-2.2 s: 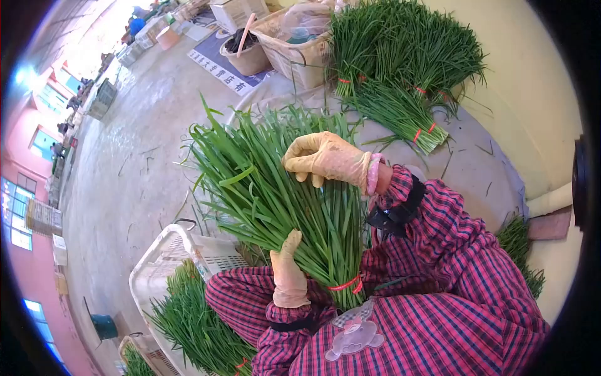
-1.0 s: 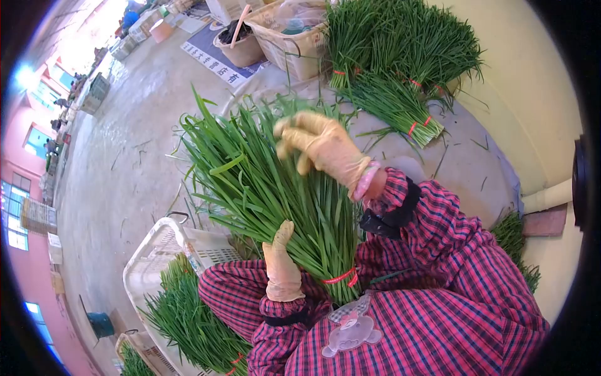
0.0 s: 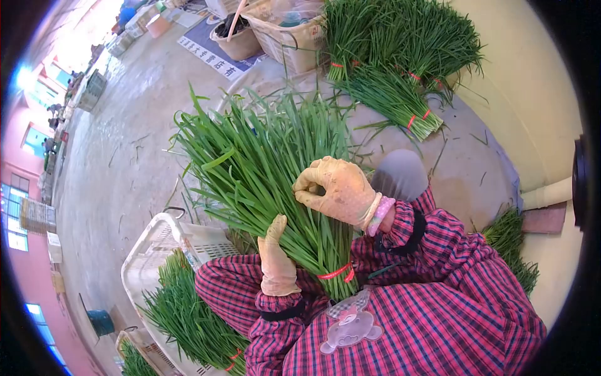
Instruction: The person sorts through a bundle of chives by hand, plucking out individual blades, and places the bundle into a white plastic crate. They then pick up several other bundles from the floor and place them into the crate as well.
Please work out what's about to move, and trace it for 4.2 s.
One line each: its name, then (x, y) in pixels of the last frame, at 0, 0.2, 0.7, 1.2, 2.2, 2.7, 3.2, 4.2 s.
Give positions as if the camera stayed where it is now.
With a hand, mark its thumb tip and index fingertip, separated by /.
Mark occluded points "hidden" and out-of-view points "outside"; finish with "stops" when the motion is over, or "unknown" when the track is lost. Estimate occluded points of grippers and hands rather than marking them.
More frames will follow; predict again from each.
left hand: (283, 218)/(282, 203) (281, 218)/(278, 204) (298, 219)/(287, 208) (286, 219)/(273, 208) stops
right hand: (303, 195)/(305, 190) (301, 177)/(301, 180) (306, 188)/(308, 171) (314, 189)/(314, 169) (310, 189)/(315, 170) (309, 190)/(315, 168) (310, 194)/(323, 162) (300, 147)/(296, 143)

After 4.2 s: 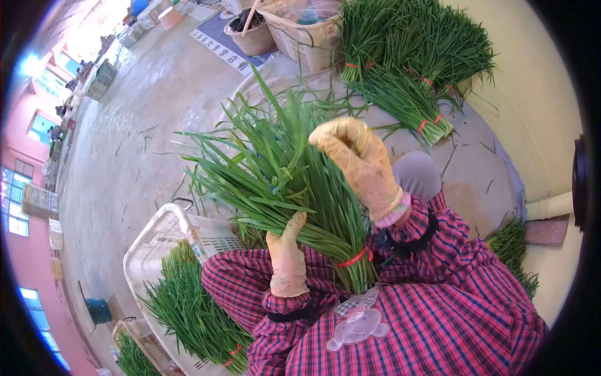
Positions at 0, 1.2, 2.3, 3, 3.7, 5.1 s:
right hand: (323, 142)/(319, 138) (291, 141)/(291, 153) (305, 196)/(307, 185) (316, 168)/(313, 173) (318, 185)/(316, 181) (312, 209)/(318, 195)

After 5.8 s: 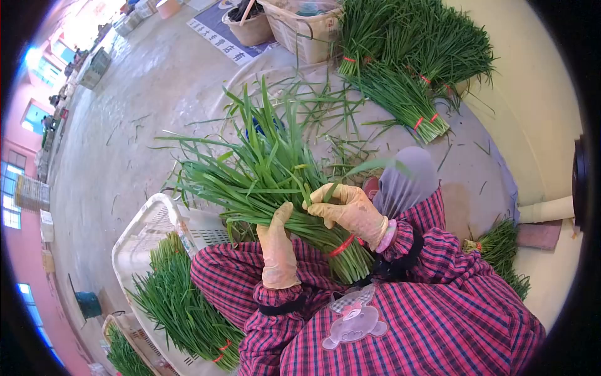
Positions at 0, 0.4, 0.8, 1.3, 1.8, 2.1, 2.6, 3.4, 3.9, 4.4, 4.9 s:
bundle of chives with red band: (282, 188) (281, 186) (280, 185) (279, 188) (283, 189) (283, 189) (274, 177) (258, 279) (255, 281) (248, 283) (247, 279)
left hand: (286, 206)/(281, 195) (289, 206)/(284, 194) (292, 205)/(282, 189) (298, 206)/(285, 190) (294, 204)/(282, 192) (299, 207)/(289, 193) (248, 188)/(249, 167) (263, 297)/(252, 270) (244, 298)/(232, 276) (235, 299)/(220, 284) (237, 297)/(222, 282)
right hand: (314, 207)/(311, 205) (320, 187)/(314, 179) (313, 188)/(316, 181) (311, 192)/(310, 184) (333, 177)/(327, 180) (336, 167)/(331, 176) (357, 144)/(340, 158) (283, 260)/(280, 266) (279, 249)/(276, 257) (286, 260)/(283, 266) (296, 249)/(296, 256)

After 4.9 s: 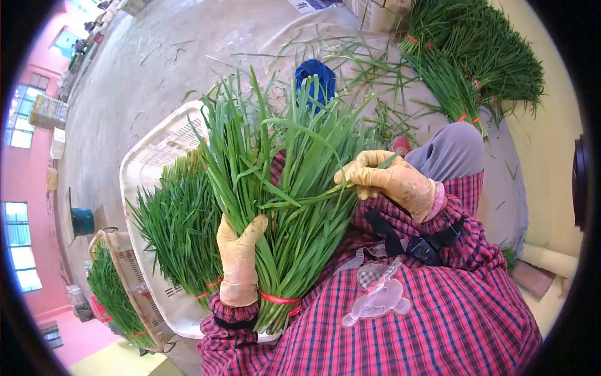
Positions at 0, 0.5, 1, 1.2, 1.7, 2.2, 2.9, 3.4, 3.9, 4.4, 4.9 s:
bundle of chives with red band: (280, 200) (281, 200) (280, 201) (282, 200) (290, 195) (291, 193) (291, 194) (285, 195) (283, 199) stops
left hand: (262, 219)/(249, 199) (263, 216)/(249, 196) (261, 218)/(249, 198) (260, 218)/(249, 197) (264, 215)/(255, 196) (271, 220)/(260, 196) (261, 223)/(252, 202) (256, 219)/(256, 204) (249, 217)/(250, 205) (248, 218)/(249, 204) (253, 217)/(249, 203)
right hand: (352, 173)/(347, 182) (357, 208)/(353, 198) (308, 209)/(298, 190) (314, 201)/(310, 174) (296, 212)/(301, 194) (299, 208)/(303, 209) (388, 123)/(382, 136) (328, 157)/(328, 151) (365, 131)/(382, 95) (321, 160)/(322, 153) (304, 195)/(314, 191)

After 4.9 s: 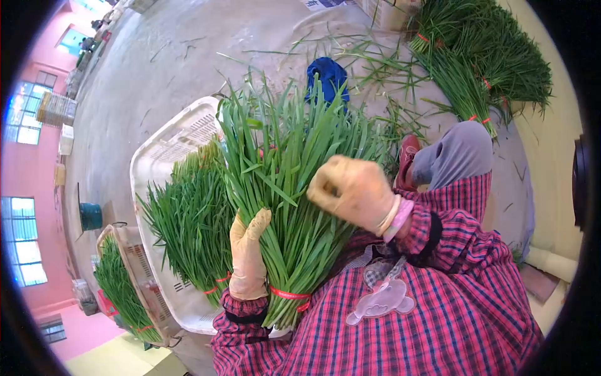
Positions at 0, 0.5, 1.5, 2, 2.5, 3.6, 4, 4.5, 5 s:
bundle of chives with red band: (289, 197) (294, 196) (298, 173) (280, 176) (254, 128) (346, 39) (378, 91) (322, 97) (348, 97)
left hand: (263, 213)/(259, 199) (271, 213)/(265, 196) (270, 205)/(266, 191) (243, 199)/(243, 179) (217, 144)/(210, 118) (394, 72)/(348, 15) (317, 177)/(321, 185) (303, 130)/(319, 116) (338, 131)/(325, 113)
right hand: (314, 193)/(324, 189) (310, 180)/(315, 177) (346, 194)/(332, 153) (368, 145)/(354, 124) (400, 132)/(392, 98) (343, 182)/(348, 110) (425, 145)/(388, 145) (389, 141)/(365, 120) (389, 113)/(378, 109)

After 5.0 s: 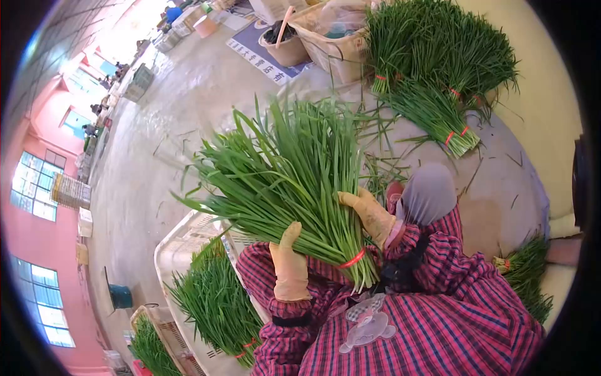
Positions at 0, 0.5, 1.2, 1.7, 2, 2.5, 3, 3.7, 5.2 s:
bundle of chives with red band: (300, 193) (296, 183) (294, 188) (307, 190) (313, 181) (267, 240) (273, 260) (277, 258) (274, 262)
left hand: (295, 225)/(287, 210) (302, 223)/(292, 209) (310, 229)/(301, 215) (304, 225)/(295, 211) (321, 228)/(306, 211) (250, 279)/(245, 263) (272, 293)/(268, 280) (270, 292)/(265, 283) (263, 292)/(256, 282)
right hand: (337, 195)/(333, 190) (325, 216)/(325, 187) (317, 209)/(333, 177) (327, 197)/(333, 187) (331, 188)/(332, 184) (326, 268)/(337, 278) (273, 279)/(277, 271) (275, 269)/(276, 258) (264, 269)/(267, 260)

